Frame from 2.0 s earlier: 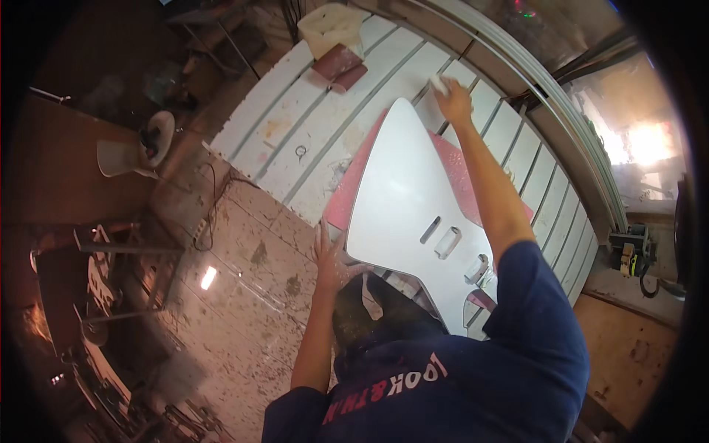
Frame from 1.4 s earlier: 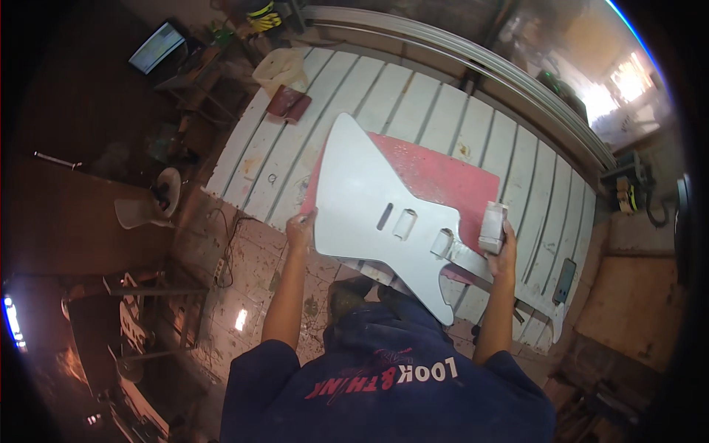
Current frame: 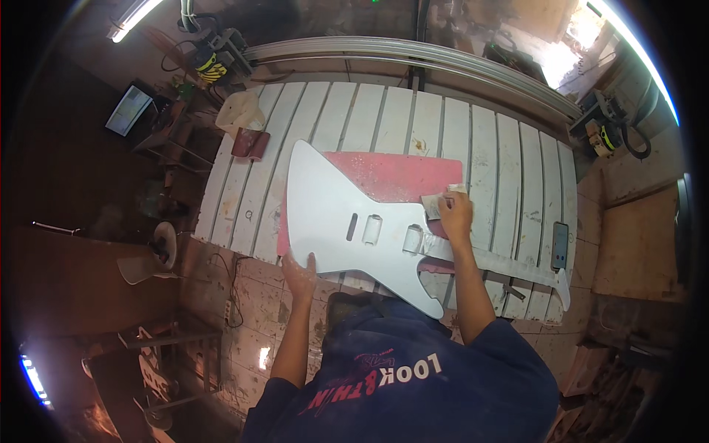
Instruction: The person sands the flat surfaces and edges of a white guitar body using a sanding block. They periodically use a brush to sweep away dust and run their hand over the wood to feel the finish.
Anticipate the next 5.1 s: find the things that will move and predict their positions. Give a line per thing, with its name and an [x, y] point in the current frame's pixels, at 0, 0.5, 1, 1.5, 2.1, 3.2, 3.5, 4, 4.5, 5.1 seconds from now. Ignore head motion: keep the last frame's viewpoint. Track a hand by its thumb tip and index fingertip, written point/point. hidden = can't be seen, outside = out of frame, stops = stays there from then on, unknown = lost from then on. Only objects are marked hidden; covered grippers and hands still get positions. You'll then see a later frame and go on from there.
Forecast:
white scrub brush used as sanding block: [455, 195] [450, 203] [438, 210] [484, 247] [424, 280] [387, 301] [417, 294] [453, 277] [443, 233] [430, 228]
small sandpaper sheet: [431, 206] [431, 206] [430, 208] [480, 233] [405, 276] [361, 306] [399, 301] [446, 283] [429, 235] [415, 226]
left hand: [312, 254]/[292, 245] [344, 246]/[324, 226] [344, 245]/[324, 224] [388, 212]/[372, 185] [395, 267]/[407, 256] [367, 302]/[380, 282] [407, 295]/[405, 280] [439, 274]/[429, 268] [355, 211]/[325, 204] [355, 208]/[322, 201]
right hand: [440, 200]/[447, 195] [449, 203]/[458, 195] [433, 215]/[441, 206] [480, 252]/[491, 236] [428, 291]/[432, 267] [379, 308]/[398, 286] [411, 305]/[430, 274] [441, 300]/[450, 252] [449, 240]/[434, 223] [441, 243]/[425, 233]

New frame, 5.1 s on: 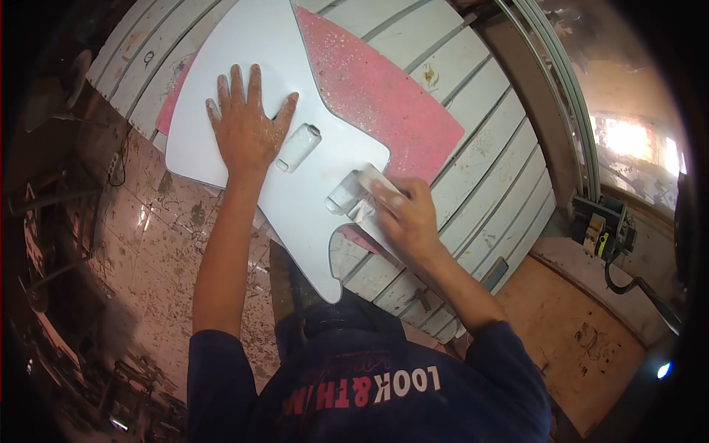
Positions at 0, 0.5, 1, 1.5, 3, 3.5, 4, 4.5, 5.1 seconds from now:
white scrub brush used as sanding block: [380, 186] [378, 186] [385, 192] [396, 207] [383, 169] [384, 186] [384, 158] [384, 182] [383, 178]
small sandpaper sheet: [369, 182] [365, 180] [374, 185] [385, 196] hidden hidden [372, 151] hidden hidden
left hand: [293, 100]/[252, 69] [325, 130]/[296, 88] stops
right hand: [382, 212]/[372, 190] [377, 209]/[367, 184] [386, 214]/[381, 189] [392, 221]/[388, 198] [384, 192]/[381, 165] [385, 200]/[380, 173] [384, 186]/[379, 159] [385, 195]/[379, 170] [382, 190]/[378, 164]

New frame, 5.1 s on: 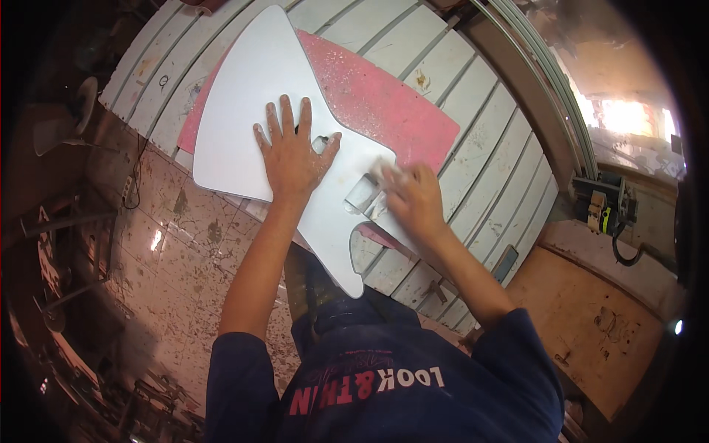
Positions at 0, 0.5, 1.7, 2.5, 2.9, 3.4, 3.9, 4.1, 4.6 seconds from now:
white scrub brush used as sanding block: [388, 175] [455, 217] [380, 181] [388, 184] [386, 180] [382, 170] [394, 188] [387, 181] [382, 169]
small sandpaper sheet: hidden [443, 213] [368, 178] [378, 179] [375, 176] [374, 166] [384, 183] [378, 176] [373, 163]
left hand: [334, 137]/[302, 101] [376, 175]/[341, 112] [346, 134]/[331, 109] stops
right hand: [389, 186]/[382, 162] [445, 221]/[462, 200] [389, 203]/[376, 183] [391, 202]/[382, 182] [391, 203]/[383, 182] [389, 192]/[380, 170] [393, 198]/[385, 179] [393, 200]/[386, 180] [386, 190]/[379, 168]

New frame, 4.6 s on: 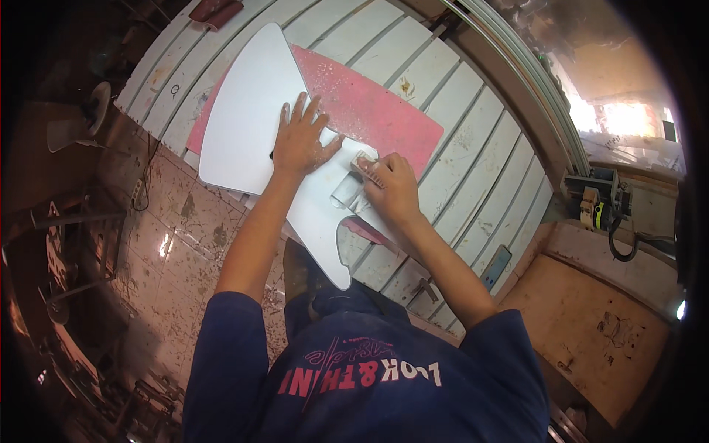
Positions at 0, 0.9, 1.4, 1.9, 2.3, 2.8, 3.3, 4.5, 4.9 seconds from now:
white scrub brush used as sanding block: [368, 169] [365, 173] [415, 168] [464, 252] [467, 250] [467, 248] [469, 249] [405, 202] [369, 181]
small sandpaper sheet: [360, 164] [389, 164] [406, 165] [457, 247] [457, 246] [457, 244] [460, 244] [397, 196] [361, 178]
left hand: [340, 138]/[325, 117] [336, 137]/[322, 117] [359, 168]/[340, 123] [368, 157]/[353, 133] [366, 161]/[354, 133] [358, 158]/[349, 127] [363, 166]/[354, 129] [358, 157]/[353, 129] [360, 155]/[352, 134]
right hand: [373, 189]/[365, 168] [373, 193]/[362, 175] [409, 180]/[419, 154] [452, 255]/[471, 244] [456, 250]/[476, 242] [456, 247]/[475, 240] [458, 247]/[476, 242] [404, 216]/[406, 195] [377, 201]/[366, 181]

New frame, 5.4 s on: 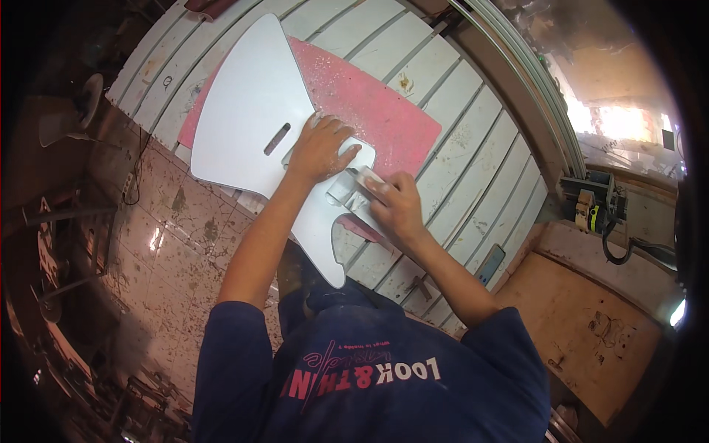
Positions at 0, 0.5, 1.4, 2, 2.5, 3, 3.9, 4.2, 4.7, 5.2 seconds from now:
white scrub brush used as sanding block: [372, 184] [379, 192] [365, 177] [430, 213] [430, 228] [353, 169] [361, 141] [360, 141] [348, 142] [324, 178]
small sandpaper sheet: [363, 179] [370, 189] [356, 173] [420, 211] [419, 225] [345, 165] [353, 135] [352, 135] hidden hidden
left hand: [355, 148]/[349, 132] [356, 147]/[350, 132] [351, 141]/[351, 133] [363, 171]/[352, 129] [358, 160]/[345, 129] [337, 133]/[329, 122] [333, 130]/[331, 124] [333, 130]/[331, 124] [323, 126]/[324, 112] [324, 128]/[324, 116]
right hand: [375, 201]/[367, 181] [376, 202]/[368, 184] [372, 194]/[363, 175] [425, 224]/[431, 202] [421, 236]/[434, 216] [363, 188]/[353, 170] [366, 165]/[359, 140] [365, 168]/[358, 143] [347, 155]/[343, 134] [319, 196]/[325, 167]

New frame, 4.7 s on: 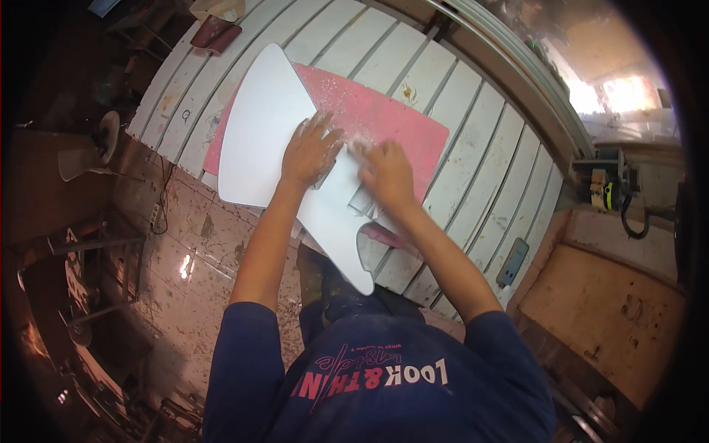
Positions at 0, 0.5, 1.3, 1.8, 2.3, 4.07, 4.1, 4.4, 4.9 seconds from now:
white scrub brush used as sanding block: [363, 155] [345, 191] [365, 221] [372, 235] [369, 230] [424, 276] [421, 277] [417, 293] [416, 323]
small sandpaper sheet: hidden hidden [356, 216] [364, 229] hidden [412, 274] [409, 276] [404, 291] [404, 318]
left hand: [339, 142]/[338, 130] [340, 144]/[338, 133] [348, 166]/[340, 135] [357, 166]/[338, 134] [356, 162]/[336, 133] [374, 236]/[357, 188] [375, 243]/[359, 195] [367, 228]/[354, 179] [363, 229]/[350, 179]
right hand: [364, 168]/[358, 148] [342, 209]/[344, 181] [359, 235]/[356, 214] [368, 244]/[362, 228] [366, 242]/[361, 226] [413, 280]/[431, 265] [409, 281]/[427, 265] [405, 297]/[424, 282] [406, 323]/[427, 313]

